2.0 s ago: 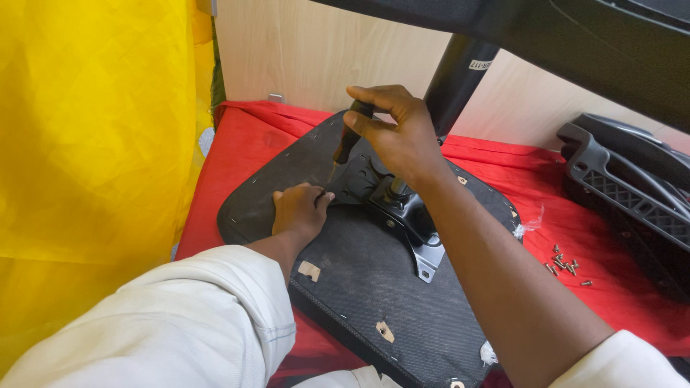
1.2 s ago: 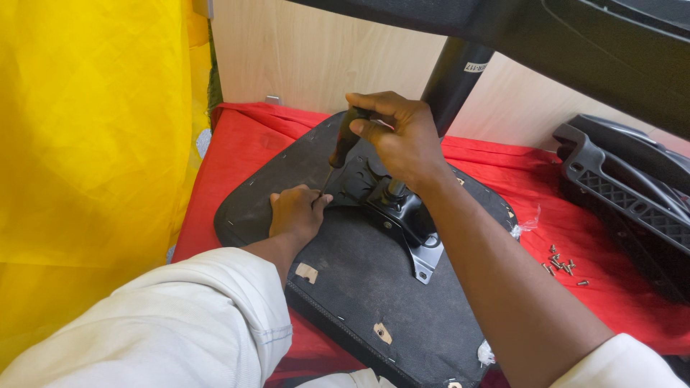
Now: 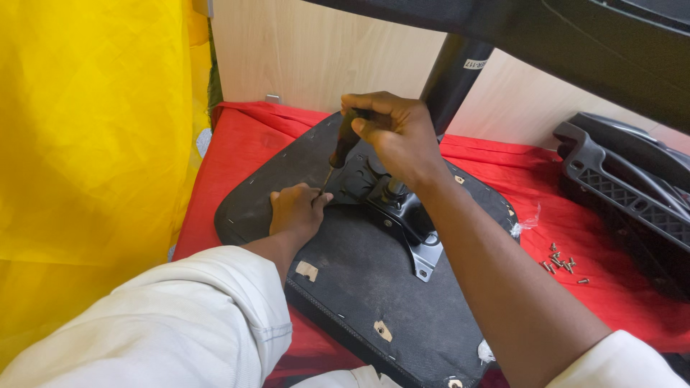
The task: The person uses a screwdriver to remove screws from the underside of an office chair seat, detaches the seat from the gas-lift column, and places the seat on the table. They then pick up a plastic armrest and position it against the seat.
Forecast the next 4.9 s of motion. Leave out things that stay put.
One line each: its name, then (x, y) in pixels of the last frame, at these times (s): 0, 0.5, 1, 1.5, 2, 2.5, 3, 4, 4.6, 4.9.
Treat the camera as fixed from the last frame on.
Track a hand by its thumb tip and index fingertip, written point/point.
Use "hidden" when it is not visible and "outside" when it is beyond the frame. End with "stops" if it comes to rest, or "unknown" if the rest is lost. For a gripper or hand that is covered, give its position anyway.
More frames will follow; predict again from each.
black-handled screwdriver: (342, 150) (343, 148) (341, 147) (345, 148) (345, 147) (345, 147) (345, 147) (356, 157) (352, 149) (351, 147)
right hand: (351, 121)/(342, 96) (348, 124)/(348, 96) (353, 121)/(343, 92) (355, 117)/(351, 90) (353, 120)/(356, 96) (356, 117)/(350, 97) (354, 118)/(352, 90) (358, 126)/(380, 128) (356, 130)/(361, 99) (354, 125)/(364, 86)

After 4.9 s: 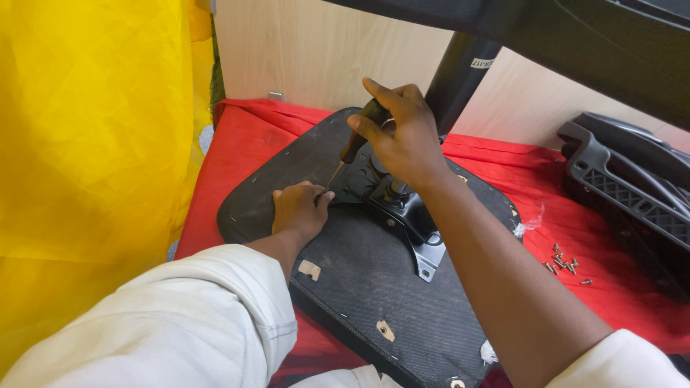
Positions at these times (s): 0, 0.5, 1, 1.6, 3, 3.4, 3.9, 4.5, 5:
black-handled screwdriver: (355, 145) (351, 142) (352, 142) (347, 143) stops
right hand: (358, 123)/(368, 83) (359, 117)/(365, 85) (364, 113)/(361, 80) (357, 116)/(359, 87) (349, 111)/(348, 86) stops

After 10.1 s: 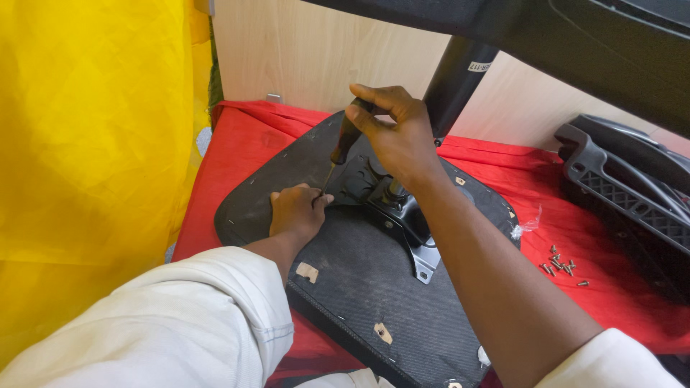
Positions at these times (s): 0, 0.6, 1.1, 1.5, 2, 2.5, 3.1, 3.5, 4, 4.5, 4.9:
right hand: (354, 113)/(357, 91) (350, 116)/(354, 90) (350, 120)/(343, 90) (351, 119)/(343, 92) (346, 120)/(347, 95) (354, 115)/(346, 92) (337, 125)/(343, 96) (345, 119)/(349, 96) (347, 118)/(348, 98) (352, 112)/(343, 93) (350, 114)/(345, 93)

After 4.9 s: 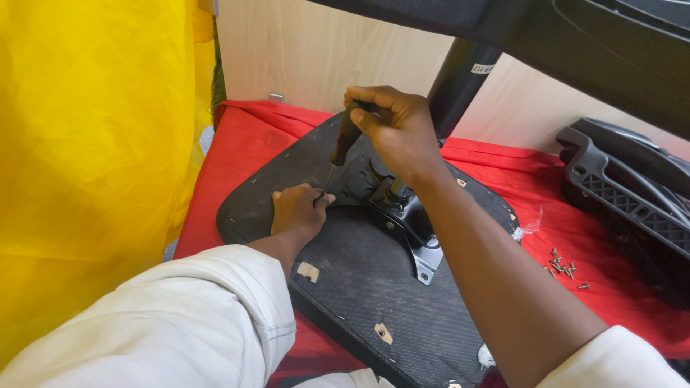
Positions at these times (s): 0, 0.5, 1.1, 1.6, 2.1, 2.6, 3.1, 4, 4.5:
black-handled screwdriver: (344, 147) (345, 146) (339, 146) (348, 146) (350, 149) (346, 150) (342, 148) (343, 154) (347, 161)
right hand: (352, 114)/(347, 93) (351, 119)/(354, 94) (351, 118)/(347, 93) (367, 118)/(364, 98) (365, 119)/(359, 96) (357, 121)/(359, 100) (351, 122)/(359, 95) (336, 146)/(345, 127) (345, 145)/(348, 138)

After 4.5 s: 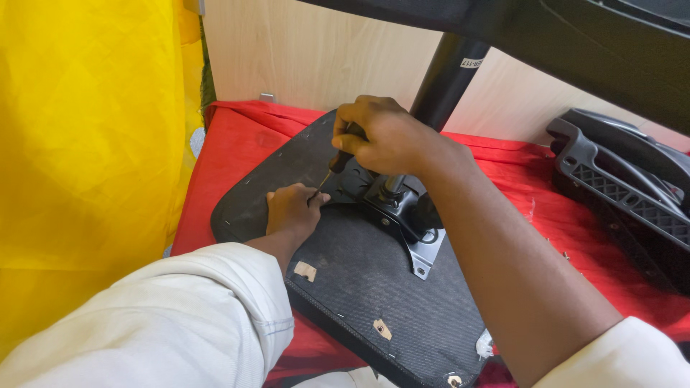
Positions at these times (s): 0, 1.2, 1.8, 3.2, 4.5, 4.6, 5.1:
black-handled screwdriver: (342, 158) (346, 157) (343, 156) (373, 182) (335, 156) stops
right hand: (339, 143)/(342, 136) (348, 144)/(350, 131) (356, 160)/(343, 140) (390, 174)/(407, 179) (334, 143)/(342, 104) (338, 135)/(339, 95) (336, 133)/(338, 101)

